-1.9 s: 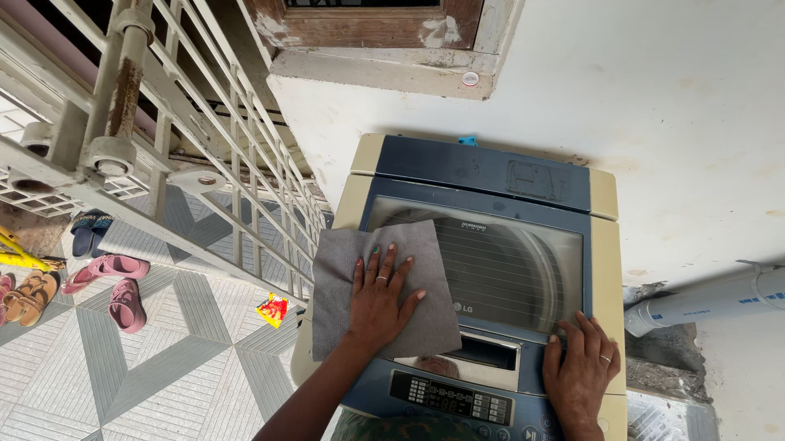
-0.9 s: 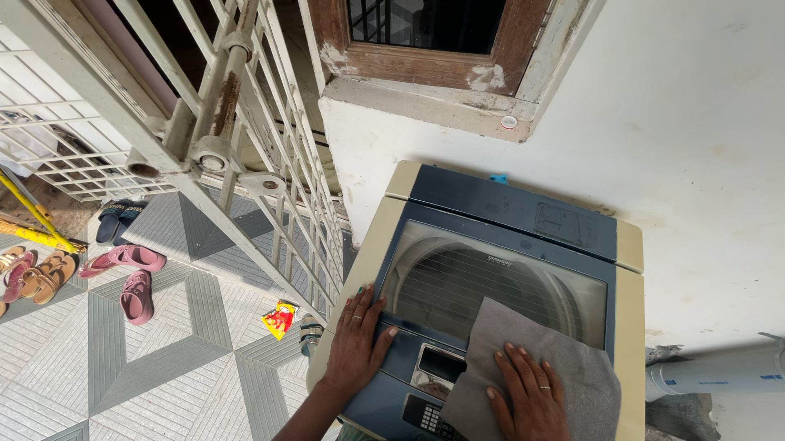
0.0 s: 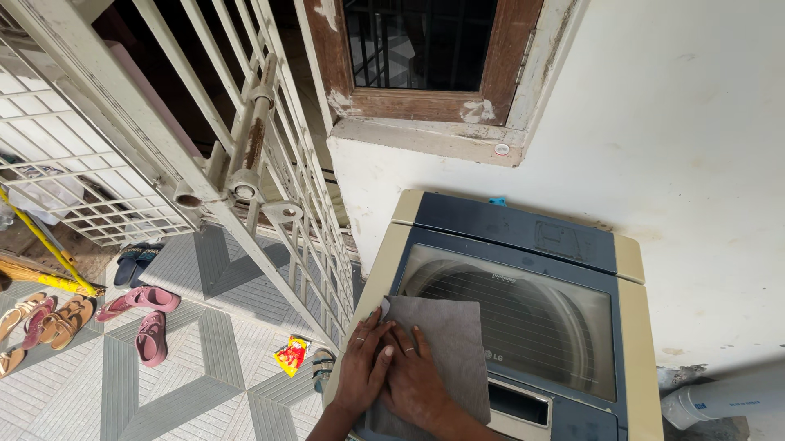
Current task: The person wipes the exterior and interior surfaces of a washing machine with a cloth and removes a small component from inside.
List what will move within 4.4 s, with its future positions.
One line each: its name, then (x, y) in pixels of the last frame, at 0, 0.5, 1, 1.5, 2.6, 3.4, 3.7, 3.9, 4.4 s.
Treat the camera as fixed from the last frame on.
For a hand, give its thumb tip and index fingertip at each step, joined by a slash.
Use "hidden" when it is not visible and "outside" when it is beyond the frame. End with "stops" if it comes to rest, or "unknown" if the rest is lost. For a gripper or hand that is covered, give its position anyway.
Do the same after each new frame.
gray cleaning cloth: (429, 361) (605, 396) (506, 361) (499, 380) (505, 336) (484, 371) (583, 413) (556, 406) (393, 309)
left hand: (388, 345)/(386, 322) (390, 345)/(388, 329) (395, 344)/(391, 326) (396, 341)/(392, 325) (466, 315)/(464, 307) (422, 355)/(414, 330) (405, 350)/(393, 324) (406, 345)/(393, 320) (398, 333)/(389, 304)
right hand: (374, 380)/(377, 340) (564, 408)/(576, 383) (447, 367)/(455, 335) (463, 408)/(475, 391) (587, 327)/(585, 311) (439, 374)/(449, 345) (543, 403)/(559, 378) (502, 400)/(517, 365) (361, 354)/(350, 322)

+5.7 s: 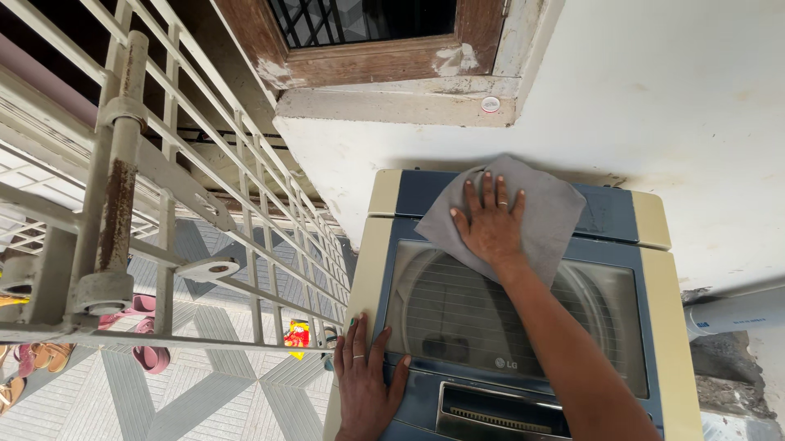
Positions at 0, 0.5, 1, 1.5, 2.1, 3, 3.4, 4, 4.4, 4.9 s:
gray cleaning cloth: (500, 220) (445, 218) (617, 265) (482, 347) (415, 270) (554, 389) (412, 362) (558, 402) (499, 378) (529, 405)
left hand: (404, 359)/(384, 330) (399, 361)/(379, 330) (402, 363)/(382, 334) (463, 358)/(453, 321) (436, 286)/(424, 251) outside/(579, 380) (453, 407)/(423, 355) outside/(549, 425) outside/(471, 400) (455, 428)/(452, 408)
right hand: (456, 211)/(470, 183) (406, 223)/(406, 197) (606, 257)/(622, 231) (463, 340)/(456, 309) (624, 375)/(629, 350) (629, 376)/(633, 353) (638, 377)/(644, 354) (606, 418)/(605, 407) (471, 433)/(478, 407) outside

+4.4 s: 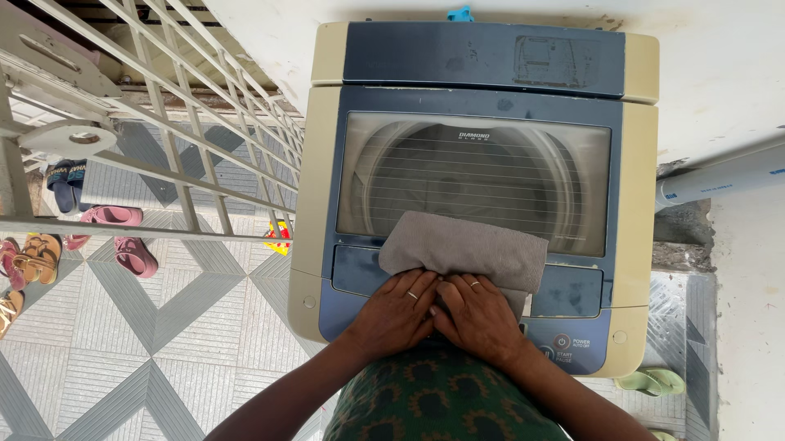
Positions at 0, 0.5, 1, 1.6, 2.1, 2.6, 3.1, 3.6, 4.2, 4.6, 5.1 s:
gray cleaning cloth: (464, 257) (492, 280) (437, 292) (473, 286) (603, 304) (421, 246) (573, 288) (485, 272) (357, 246) (508, 102) (361, 105)
left hand: (438, 319)/(436, 280) (410, 306)/(407, 288) (337, 254)/(331, 238) (339, 254)/(334, 237) (341, 258)/(333, 239) (331, 264)/(325, 239) (306, 261)/(316, 239) (310, 259)/(314, 236) (346, 286)/(340, 251) (374, 247)/(355, 219) (375, 251)/(356, 228)
right hand: (434, 310)/(441, 286) (482, 356)/(464, 333) (408, 372)/(383, 340) (401, 342)/(396, 303) (540, 320)/(557, 281) (345, 309)/(341, 262) (494, 296)/(514, 257) (404, 313)/(411, 270) (330, 301)/(303, 278) (441, 91)/(456, 56) (318, 130)/(307, 108)

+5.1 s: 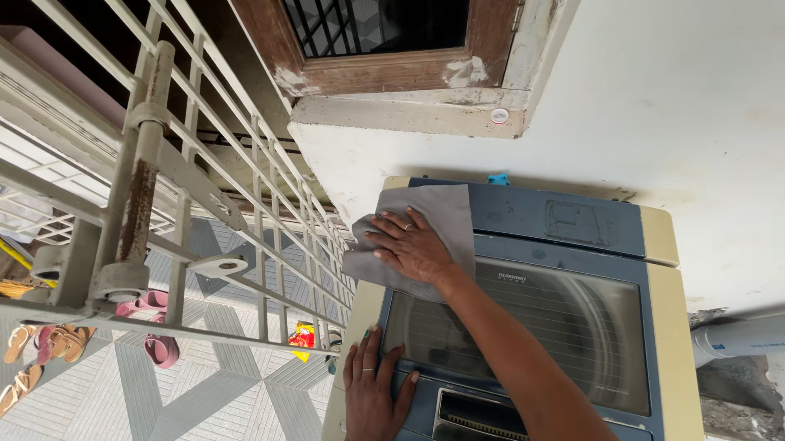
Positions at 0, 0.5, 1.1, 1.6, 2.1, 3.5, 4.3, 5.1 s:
gray cleaning cloth: (415, 239) (673, 282) (415, 294) (632, 392) (427, 398) outside outside (491, 415)
left hand: (414, 373)/(399, 347) (414, 376)/(399, 351) (404, 375)/(392, 357) (407, 386)/(396, 363) (380, 380)/(379, 354) (393, 387)/(389, 363) (462, 407)/(460, 402) outside
right hand: (377, 255)/(369, 235) (636, 242)/(657, 224) (375, 321)/(366, 295) (586, 361)/(606, 329) (376, 417)/(381, 369) outside (562, 440)/(561, 425) (488, 418)/(503, 401)

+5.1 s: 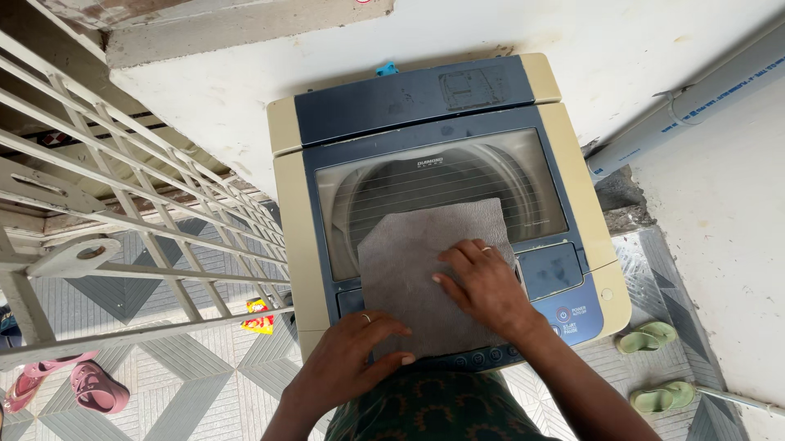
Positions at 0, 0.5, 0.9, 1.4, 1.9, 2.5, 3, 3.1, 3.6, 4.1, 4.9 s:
gray cleaning cloth: (439, 277) (515, 258) (501, 269) (359, 282) (347, 275) (386, 126) (436, 168) (395, 184) (396, 280) (461, 238) (378, 259)
left hand: (411, 362)/(406, 333) (371, 324)/(360, 304) (400, 318)/(388, 290) (401, 302)/(374, 262) (380, 299)/(359, 260) (430, 127)/(405, 98) (462, 201)/(458, 163) (425, 215)/(418, 177) (447, 333)/(424, 272) (486, 288)/(487, 233) (333, 268)/(319, 242)
right hand: (437, 280)/(445, 261) (476, 260)/(489, 242) (458, 267)/(471, 250) (527, 247)/(536, 230) (532, 247)/(540, 232) (530, 255)/(536, 235) (537, 256)/(543, 237) (538, 257)/(544, 238) (538, 255)/(545, 237) (591, 251)/(589, 236) (350, 293)/(351, 269)

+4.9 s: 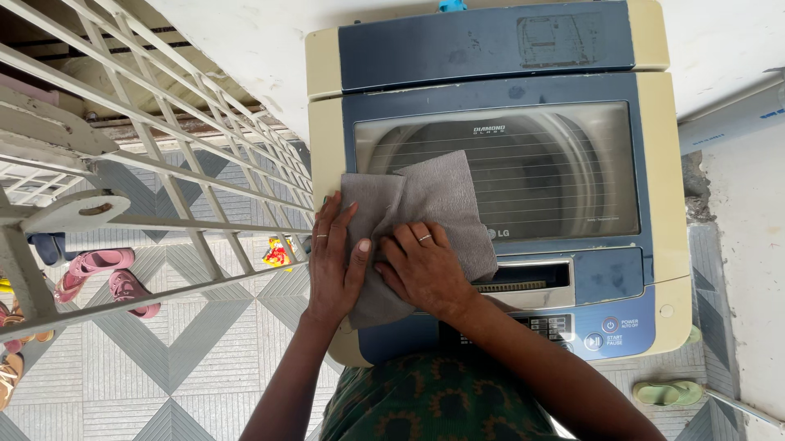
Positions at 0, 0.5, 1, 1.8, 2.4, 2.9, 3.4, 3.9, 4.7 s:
gray cleaning cloth: (417, 233) (624, 232) (448, 248) (535, 279) (585, 276) (594, 273) (691, 146) outside outside
washing machine lid with glass window: (495, 189) (495, 189) (495, 189) (495, 189) (495, 189) (509, 188) (590, 105) (568, 34) outside
left hand: (365, 239)/(353, 204) (383, 239)/(369, 207) (376, 240)/(369, 216) (383, 240)/(370, 215) (383, 239)/(371, 216) (402, 279)/(391, 245) (397, 142)/(365, 28) outside outside
right hand: (381, 266)/(385, 239) (604, 267)/(632, 244) (391, 305)/(382, 263) (444, 288)/(456, 287) (531, 278)/(523, 278) (490, 327)/(506, 285) (405, 186)/(471, 128) outside outside

